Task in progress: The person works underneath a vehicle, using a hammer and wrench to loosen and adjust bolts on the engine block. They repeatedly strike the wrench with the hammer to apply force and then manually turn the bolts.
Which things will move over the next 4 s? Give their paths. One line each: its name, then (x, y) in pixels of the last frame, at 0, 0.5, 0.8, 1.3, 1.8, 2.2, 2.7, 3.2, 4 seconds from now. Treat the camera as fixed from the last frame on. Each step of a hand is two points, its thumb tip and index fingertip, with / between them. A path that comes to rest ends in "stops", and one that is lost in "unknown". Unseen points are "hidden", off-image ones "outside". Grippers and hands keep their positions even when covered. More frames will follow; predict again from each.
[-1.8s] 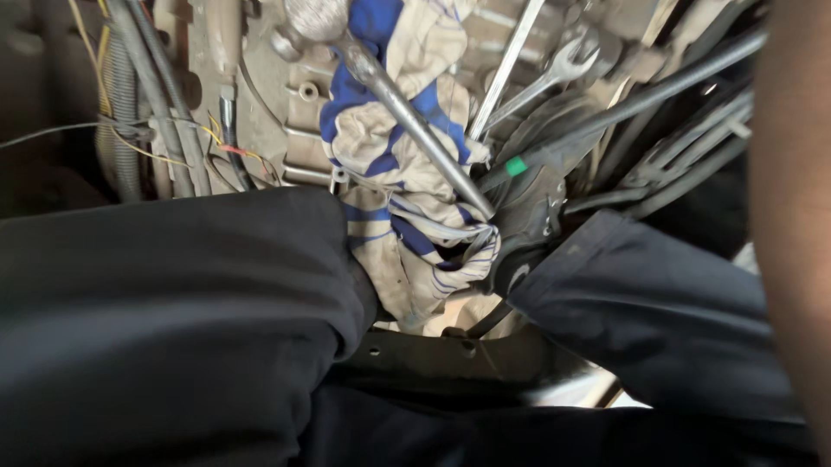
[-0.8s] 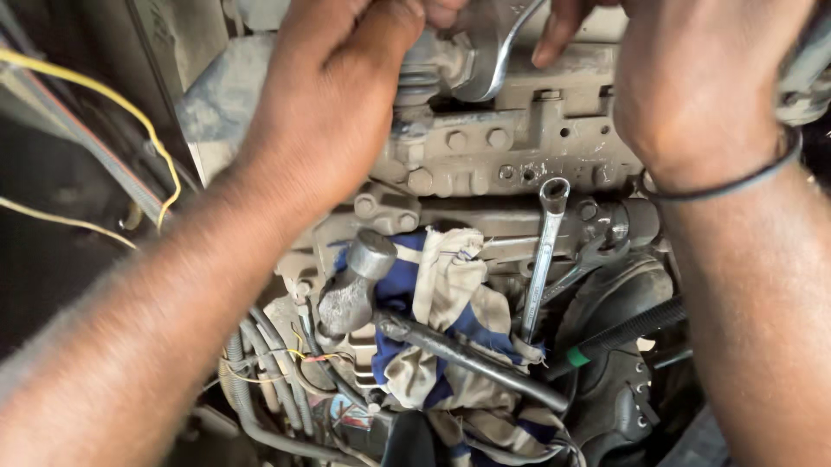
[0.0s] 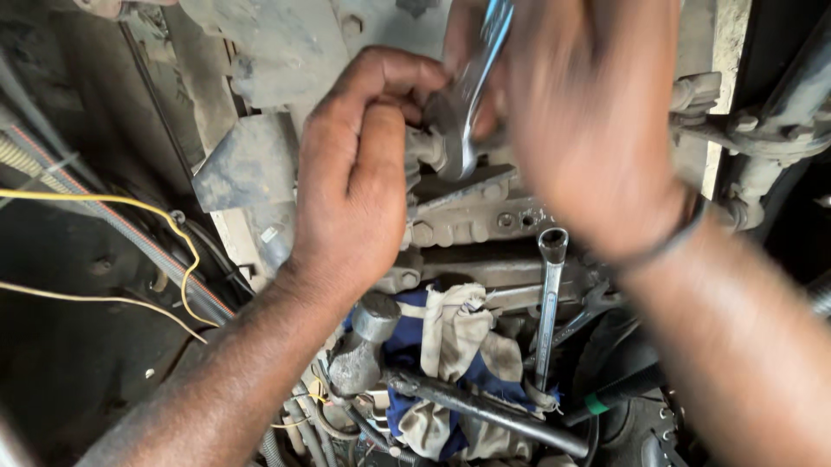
steel ball-peen hammer: (435, 392) (435, 392) (435, 392) (435, 392) (435, 392) (435, 392) (446, 387) (618, 345) (671, 285)
large double open-end wrench: (491, 42) (531, 38) (493, 19) (504, 108) (527, 85) (526, 78) (519, 77) (503, 77) (487, 45)
left hand: (385, 110)/(435, 87) (400, 109)/(448, 94) (430, 105)/(452, 86) (550, 29)/(544, 21) outside outside outside outside/(581, 25) outside/(534, 32)
right hand: outside/(476, 30) outside outside/(490, 7) outside (674, 89)/(671, 64) (480, 376)/(495, 367) (469, 415)/(475, 380) (558, 378)/(574, 378) (599, 354)/(590, 358)

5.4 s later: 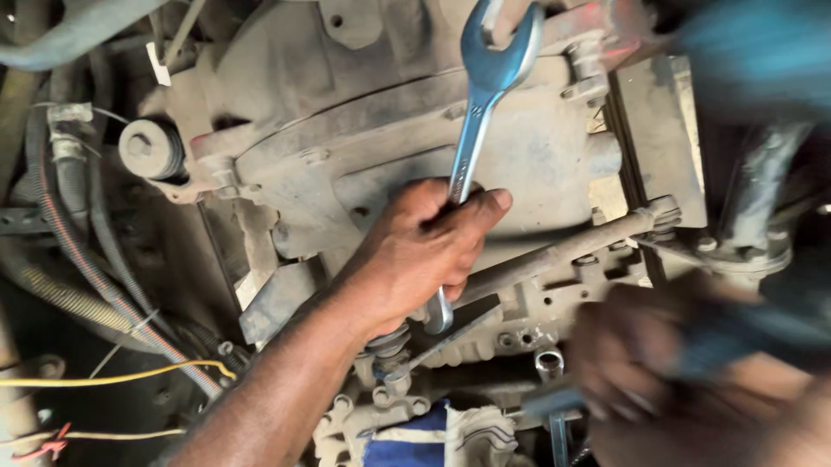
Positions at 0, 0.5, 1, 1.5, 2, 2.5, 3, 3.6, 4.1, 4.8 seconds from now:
steel ball-peen hammer: (747, 324) (685, 366) (641, 372) (623, 371) (643, 262) (733, 326) (650, 444) (645, 307) (608, 256) (577, 306)
large double open-end wrench: (465, 162) (475, 164) (489, 167) (493, 163) (492, 162) (484, 159) (486, 160) (478, 161) (469, 158) (456, 156)
left hand: (512, 191)/(479, 227) (504, 199)/(482, 226) (513, 194)/(491, 226) (510, 195)/(490, 225) (519, 190)/(498, 229) (510, 177)/(489, 218) (508, 183)/(486, 221) (507, 176)/(492, 198) (503, 169)/(480, 202) (495, 163)/(477, 192)
right hand: outside/(657, 308) outside/(702, 322) (767, 289)/(658, 312) (794, 273)/(666, 303) (775, 255)/(647, 298) outside/(709, 346) outside/(728, 381) (746, 223)/(626, 314) (681, 158)/(604, 261) (634, 145)/(566, 259)

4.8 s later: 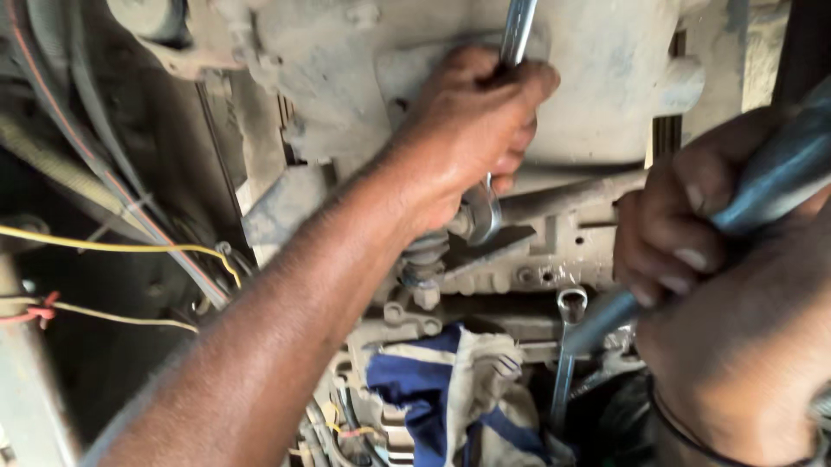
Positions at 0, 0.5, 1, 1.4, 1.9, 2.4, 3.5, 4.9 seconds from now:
steel ball-peen hammer: (753, 201) (714, 152) (606, 356) (460, 393) (482, 426) (499, 413) (403, 348) (644, 333)
large double open-end wrench: (510, 65) (497, 77) (463, 147) (315, 276) (327, 383) (367, 326) (310, 304) (303, 302)
left hand: (554, 81)/(526, 112) (541, 70)/(517, 102) (410, 94)/(382, 140) (401, 188)/(385, 212) (411, 281)/(397, 287) (385, 341)/(390, 339) (306, 287)/(329, 307) (304, 282)/(326, 308)
right hand: (798, 38)/(643, 186) (735, 67)/(656, 187) (551, 378)/(556, 418) (460, 418)/(474, 397) (480, 458)/(503, 436) (487, 425)/(516, 401) (396, 388)/(412, 352) (671, 284)/(621, 335)

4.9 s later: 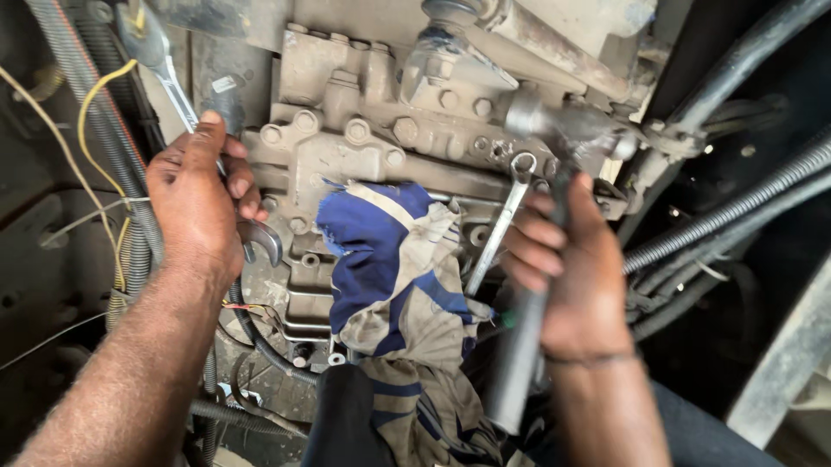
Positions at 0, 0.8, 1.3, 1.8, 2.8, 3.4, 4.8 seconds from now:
steel ball-peen hammer: (558, 214) (689, 249) (689, 243) (723, 249) (517, 232) (165, 235) (183, 211)
large double open-end wrench: (204, 140) (205, 137) (205, 135) (206, 131) (207, 139) (215, 178) hidden
left hand: (211, 115)/(234, 157) (213, 111)/(237, 155) (213, 110)/(238, 152) (212, 108)/(235, 151) (218, 119)/(242, 159) (244, 175)/(256, 178) (305, 239)/(300, 240)
right hand: (586, 178)/(544, 210) (758, 203)/(684, 226) (753, 191)/(670, 214) (824, 202)/(697, 235) (508, 246)/(492, 256) (193, 275)/(213, 279) (230, 254)/(257, 261)

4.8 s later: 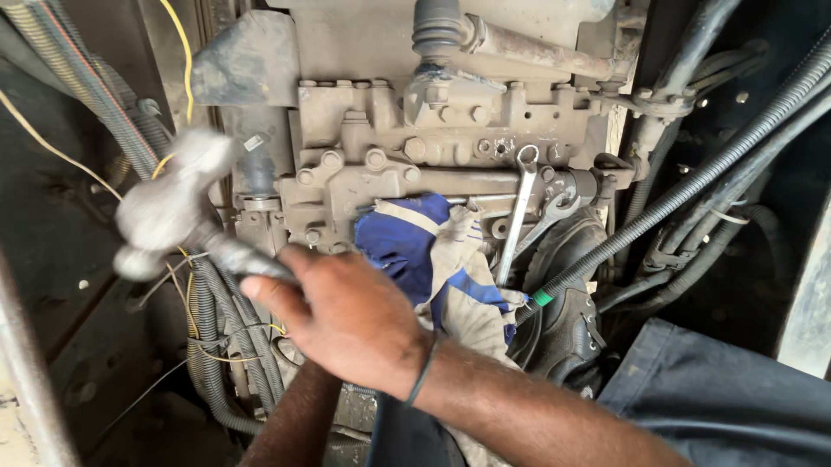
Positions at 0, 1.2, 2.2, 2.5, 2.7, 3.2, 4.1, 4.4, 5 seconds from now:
steel ball-peen hammer: (240, 257) (363, 201) (471, 317) (484, 306) (478, 310) (523, 332) stops
large double open-end wrench: hidden (313, 262) (280, 262) (254, 294) (197, 312) (122, 289) (409, 278) (438, 272) (447, 275)
left hand: (339, 264)/(334, 266) (329, 241)/(323, 257) (288, 266)/(276, 272) (266, 308)/(264, 307) (210, 330)/(207, 339) (76, 398)/(34, 320) (481, 271)/(445, 218) (514, 272)/(463, 201) (542, 241)/(468, 178)
right hand: (284, 287)/(305, 290) (329, 232)/(329, 243) (455, 337)/(470, 332) (450, 328)/(476, 329) (444, 322)/(467, 318) (486, 233)/(488, 252) (407, 298)/(406, 289) (439, 302)/(442, 273) (438, 306)/(448, 280)

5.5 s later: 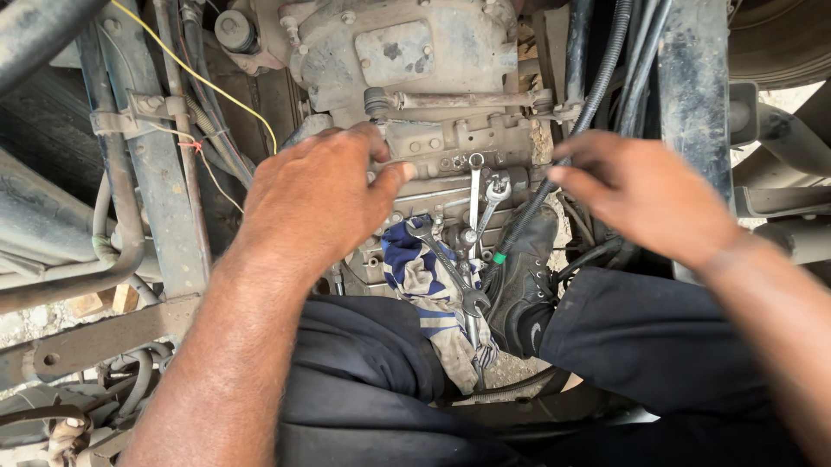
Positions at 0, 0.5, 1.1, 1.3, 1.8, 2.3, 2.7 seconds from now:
left hand: (408, 174)/(377, 163) (381, 187)/(357, 180) (295, 215)/(295, 209) (280, 212)/(285, 205) (294, 212)/(290, 210) (344, 213)/(336, 212) (347, 213)/(344, 211)
right hand: (553, 184)/(563, 165) (520, 358)/(512, 316) (494, 356)/(491, 339) (495, 357)/(484, 331) (492, 353)/(487, 331) (496, 350)/(495, 331) (502, 353)/(498, 323)

